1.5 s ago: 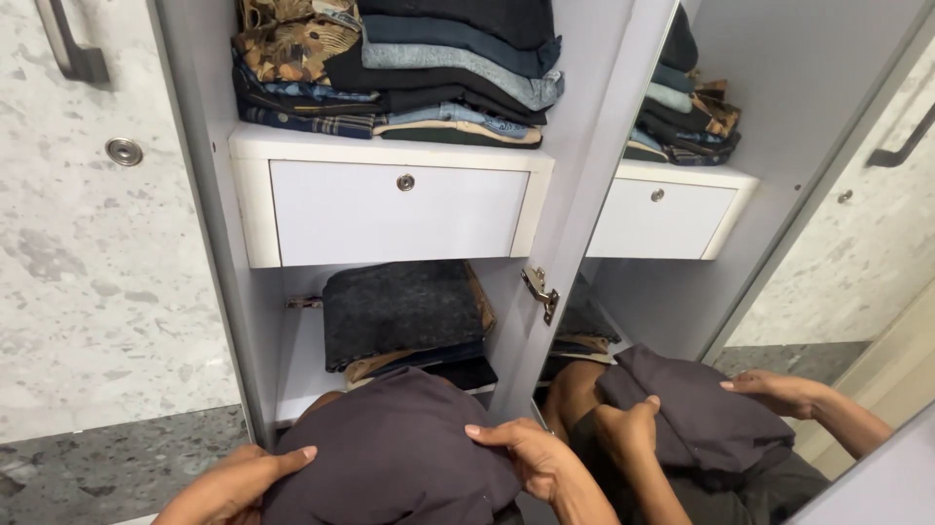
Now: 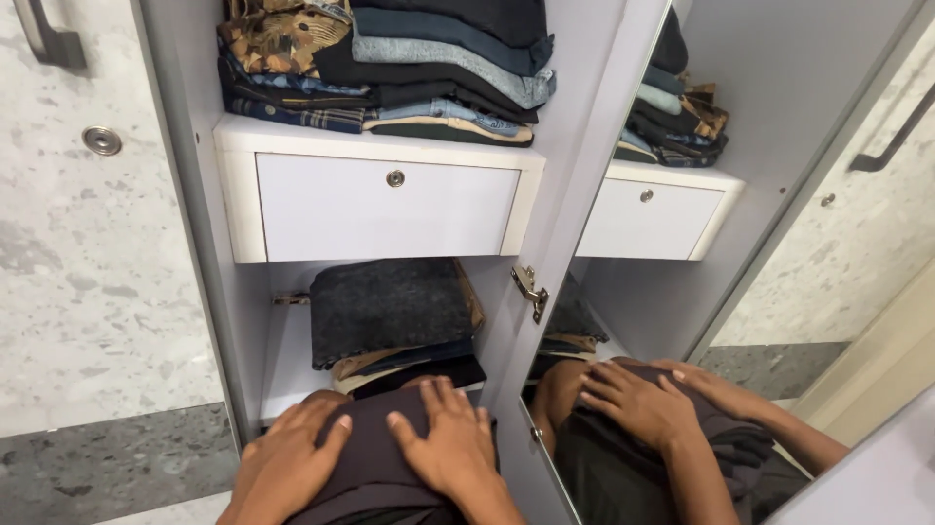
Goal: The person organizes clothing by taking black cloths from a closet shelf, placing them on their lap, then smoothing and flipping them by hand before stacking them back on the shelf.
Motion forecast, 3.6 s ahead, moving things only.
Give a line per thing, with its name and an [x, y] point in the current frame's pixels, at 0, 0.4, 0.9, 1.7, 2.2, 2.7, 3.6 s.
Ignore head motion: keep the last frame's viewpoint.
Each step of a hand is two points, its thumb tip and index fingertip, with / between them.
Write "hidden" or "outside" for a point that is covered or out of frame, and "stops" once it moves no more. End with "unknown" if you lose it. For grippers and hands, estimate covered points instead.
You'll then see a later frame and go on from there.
dark charcoal folded garment: [383, 449] [379, 463] [379, 452] [379, 446] [376, 457] [364, 446] [371, 436]
left hand: [348, 419]/[335, 398] [376, 425]/[378, 385] [341, 414]/[330, 402] [269, 477]/[272, 493] [357, 411]/[340, 417] [338, 417]/[313, 434] [334, 413]/[346, 430]
right hand: [386, 424]/[416, 381] [383, 419]/[404, 365] [401, 436]/[415, 400] [447, 400]/[442, 387] [444, 428]/[483, 480] [404, 459]/[416, 460] [418, 434]/[414, 409]

